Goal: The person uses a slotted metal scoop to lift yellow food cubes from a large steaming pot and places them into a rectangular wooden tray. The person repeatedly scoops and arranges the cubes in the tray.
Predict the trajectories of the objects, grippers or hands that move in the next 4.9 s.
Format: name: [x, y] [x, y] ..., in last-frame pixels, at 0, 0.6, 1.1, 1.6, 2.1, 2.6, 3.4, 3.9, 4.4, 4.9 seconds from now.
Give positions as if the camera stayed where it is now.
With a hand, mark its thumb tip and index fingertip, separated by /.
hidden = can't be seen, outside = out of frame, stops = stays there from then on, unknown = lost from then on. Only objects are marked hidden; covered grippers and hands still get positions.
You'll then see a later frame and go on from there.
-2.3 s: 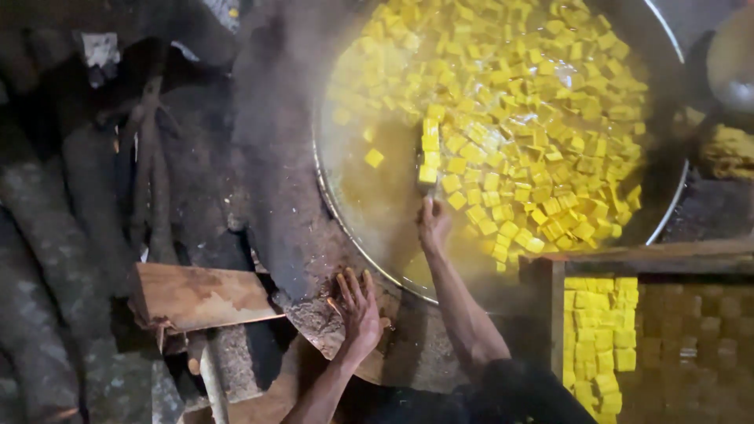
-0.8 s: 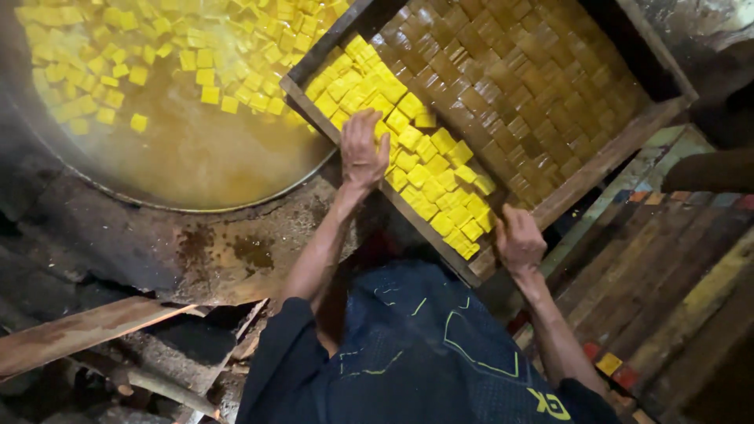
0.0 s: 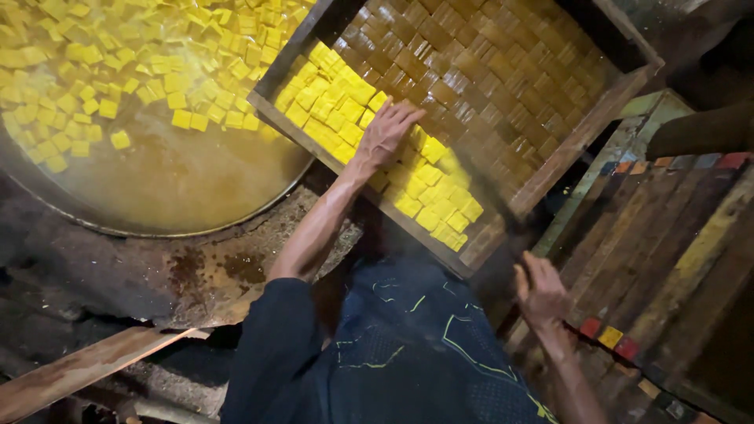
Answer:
slotted metal scoop: [491, 197] [410, 117] [246, 165] [157, 134] [490, 177] [530, 199] [490, 138] [227, 156] [168, 108] [171, 110]
scoopful of yellow food cubes: hidden hidden hidden [115, 108] [467, 144] [480, 194] hidden hidden hidden hidden
left hand: [402, 142]/[417, 104] [257, 198]/[244, 178] [243, 263]/[187, 253] [248, 266]/[195, 257] [263, 219]/[234, 204] [451, 205]/[460, 180] [382, 206]/[381, 185] [249, 250]/[197, 239] [240, 250]/[190, 240] [240, 249]/[191, 239]
right hand: [523, 265]/[531, 251] [430, 192]/[430, 187] [268, 175]/[281, 169] [214, 158]/[221, 158] [523, 234]/[531, 224] [555, 251]/[571, 245] [510, 181]/[520, 172] [260, 174]/[271, 178] [183, 132]/[195, 145] [203, 137]/[214, 147]

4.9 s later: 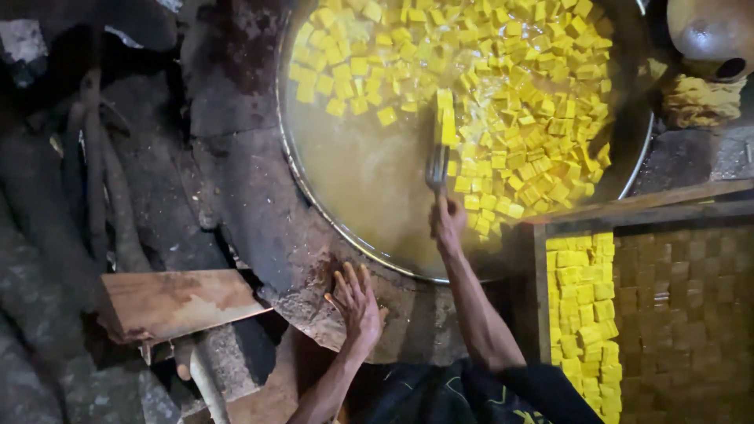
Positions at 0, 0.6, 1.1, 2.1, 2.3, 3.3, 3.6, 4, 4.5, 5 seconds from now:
slotted metal scoop: [439, 153] [419, 163] [461, 107] [649, 325] [651, 319] [444, 230] [429, 179] [428, 116] [431, 189] [406, 125]
scoopful of yellow food cubes: [447, 118] [420, 145] [458, 80] [636, 276] [613, 268] [618, 262] stops
scoopful of yellow food cubes: hidden hidden hidden hidden hidden hidden hidden hidden [429, 179] [390, 102]
left hand: [386, 310]/[361, 267] [385, 308]/[362, 264] [385, 305]/[361, 261] [435, 282]/[424, 256] [496, 274]/[496, 255] [374, 311]/[343, 275] [378, 306]/[348, 267] [373, 299]/[343, 260] stops
right hand: [441, 196]/[436, 207] [421, 194]/[416, 210] [455, 154]/[459, 153] [649, 375]/[657, 374] [636, 363]/[651, 363] [463, 270]/[462, 276] [435, 204]/[431, 218] [428, 150]/[430, 156] [450, 228]/[455, 227] [435, 165]/[439, 163]

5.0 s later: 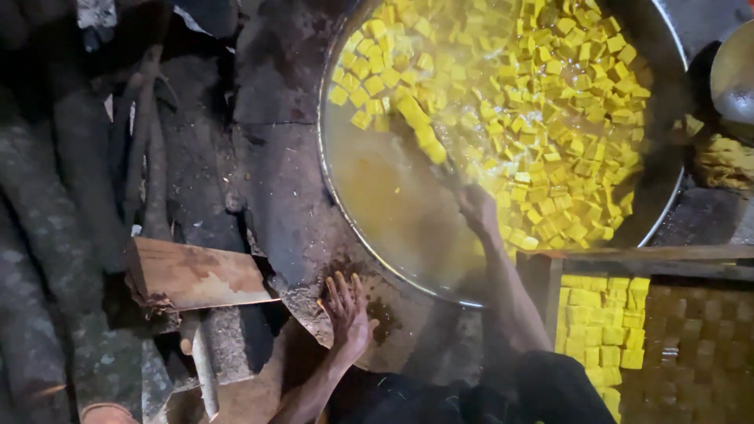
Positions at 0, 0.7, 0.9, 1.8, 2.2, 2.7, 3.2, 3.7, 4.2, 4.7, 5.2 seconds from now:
slotted metal scoop: [434, 151] [642, 376] outside outside outside [415, 232] [386, 160] [386, 169] [419, 148] [429, 181] [448, 135]
scoopful of yellow food cubes: [421, 127] [658, 340] [670, 418] [607, 410] hidden hidden hidden hidden hidden hidden hidden
scoopful of yellow food cubes: hidden hidden hidden hidden hidden hidden hidden [378, 138] [402, 116] [426, 155] [453, 104]
left hand: [377, 322]/[352, 277] [398, 307]/[381, 272] [452, 314]/[446, 284] outside outside [366, 304]/[335, 265] [363, 301]/[335, 263] stops
right hand: [457, 195]/[461, 192] outside outside outside outside [442, 269]/[447, 270] [391, 192]/[399, 190] [405, 210]/[406, 212] [435, 178]/[440, 184] [439, 210]/[439, 222] [445, 196]/[445, 196]

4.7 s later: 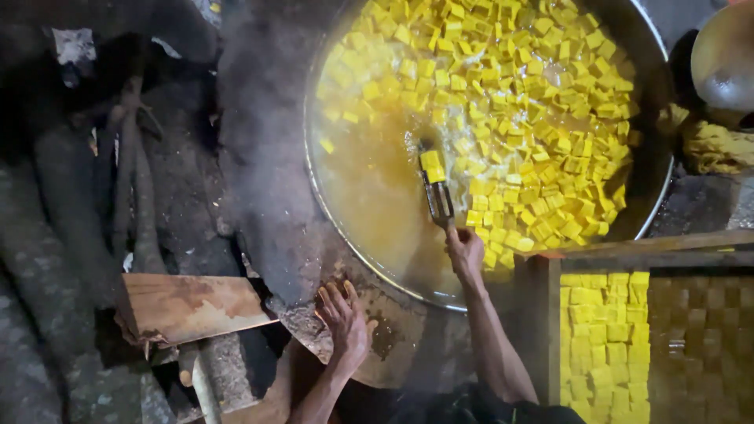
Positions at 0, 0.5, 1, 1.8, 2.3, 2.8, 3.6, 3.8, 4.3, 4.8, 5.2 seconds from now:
slotted metal scoop: [437, 192] [453, 145] [450, 231] [445, 169] [486, 147] outside outside outside outside outside [500, 289]
scoopful of yellow food cubes: [432, 166] [456, 113] [450, 218] [441, 156] [486, 117] outside outside outside outside hidden hidden
left hand: [376, 321]/[345, 282] [375, 321]/[346, 282] [374, 321]/[345, 282] [374, 317]/[346, 275] [370, 313]/[343, 272] [389, 303]/[375, 273] outside outside outside outside [400, 312]/[388, 285]
right hand: [449, 221]/[449, 232] [454, 207]/[454, 206] [457, 267]/[458, 275] [457, 196]/[459, 204] [497, 214]/[495, 208] outside outside outside outside outside [515, 362]/[512, 357]

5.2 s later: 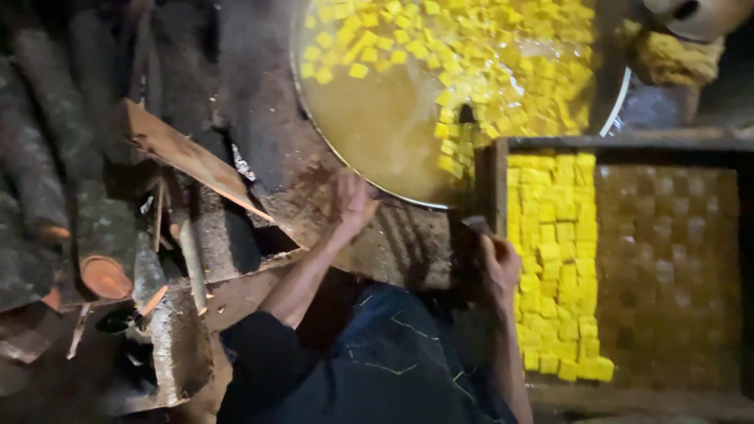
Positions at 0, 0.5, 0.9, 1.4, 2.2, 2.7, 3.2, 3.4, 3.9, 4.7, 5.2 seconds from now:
slotted metal scoop: [470, 177] [402, 96] [378, 77] [374, 100] [388, 33] [383, 130] [367, 66] [439, 56] [617, 239] [620, 214] [403, 138]
scoopful of yellow food cubes: hidden hidden hidden [363, 67] outside [373, 111] [362, 29] [437, 18] [631, 204] [584, 161] [581, 155]
left hand: [383, 209]/[371, 181] [339, 211]/[320, 168] [337, 206]/[319, 163] [336, 205]/[319, 163] [341, 211]/[324, 166] [340, 206]/[323, 161] [343, 213]/[328, 166] [341, 210]/[323, 165] [441, 166]/[438, 134] [494, 173]/[515, 164] [347, 203]/[322, 165]
right hand: [485, 242]/[484, 244] [414, 111]/[425, 116] [397, 93]/[405, 91] [391, 124]/[393, 132] [395, 83]/[398, 84] [401, 155]/[408, 159] [384, 115]/[384, 118] [454, 125]/[455, 123] [605, 282]/[616, 287] [594, 265]/[605, 270] [422, 167]/[430, 172]

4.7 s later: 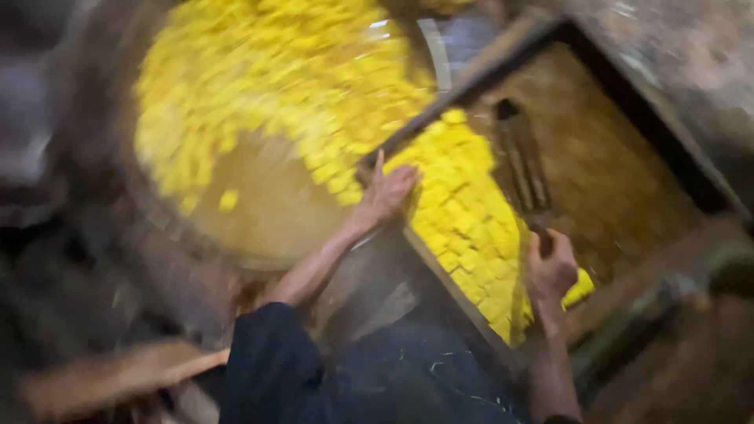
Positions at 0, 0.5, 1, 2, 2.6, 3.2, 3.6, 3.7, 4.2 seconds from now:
slotted metal scoop: [525, 174] [305, 199] [237, 162] [226, 105] [503, 187] [549, 244] [589, 272] [596, 274] [322, 192]
scoopful of yellow food cubes: hidden hidden hidden [198, 85] [495, 153] [520, 218] [520, 207] [524, 209] [498, 209]
left hand: [402, 186]/[415, 168] [288, 292]/[243, 273] [268, 293]/[238, 272] [284, 287]/[240, 266] [299, 262]/[269, 245] [457, 211]/[454, 189] [519, 206]/[529, 180] [517, 218]/[523, 189] [281, 256]/[239, 245]
right hand: [530, 236]/[543, 233] [336, 218]/[348, 215] [259, 168]/[266, 162] [267, 136]/[275, 136] [524, 242]/[535, 236] [564, 306]/[578, 303] [588, 339]/[604, 341] [588, 337]/[602, 338] [369, 229]/[376, 224]

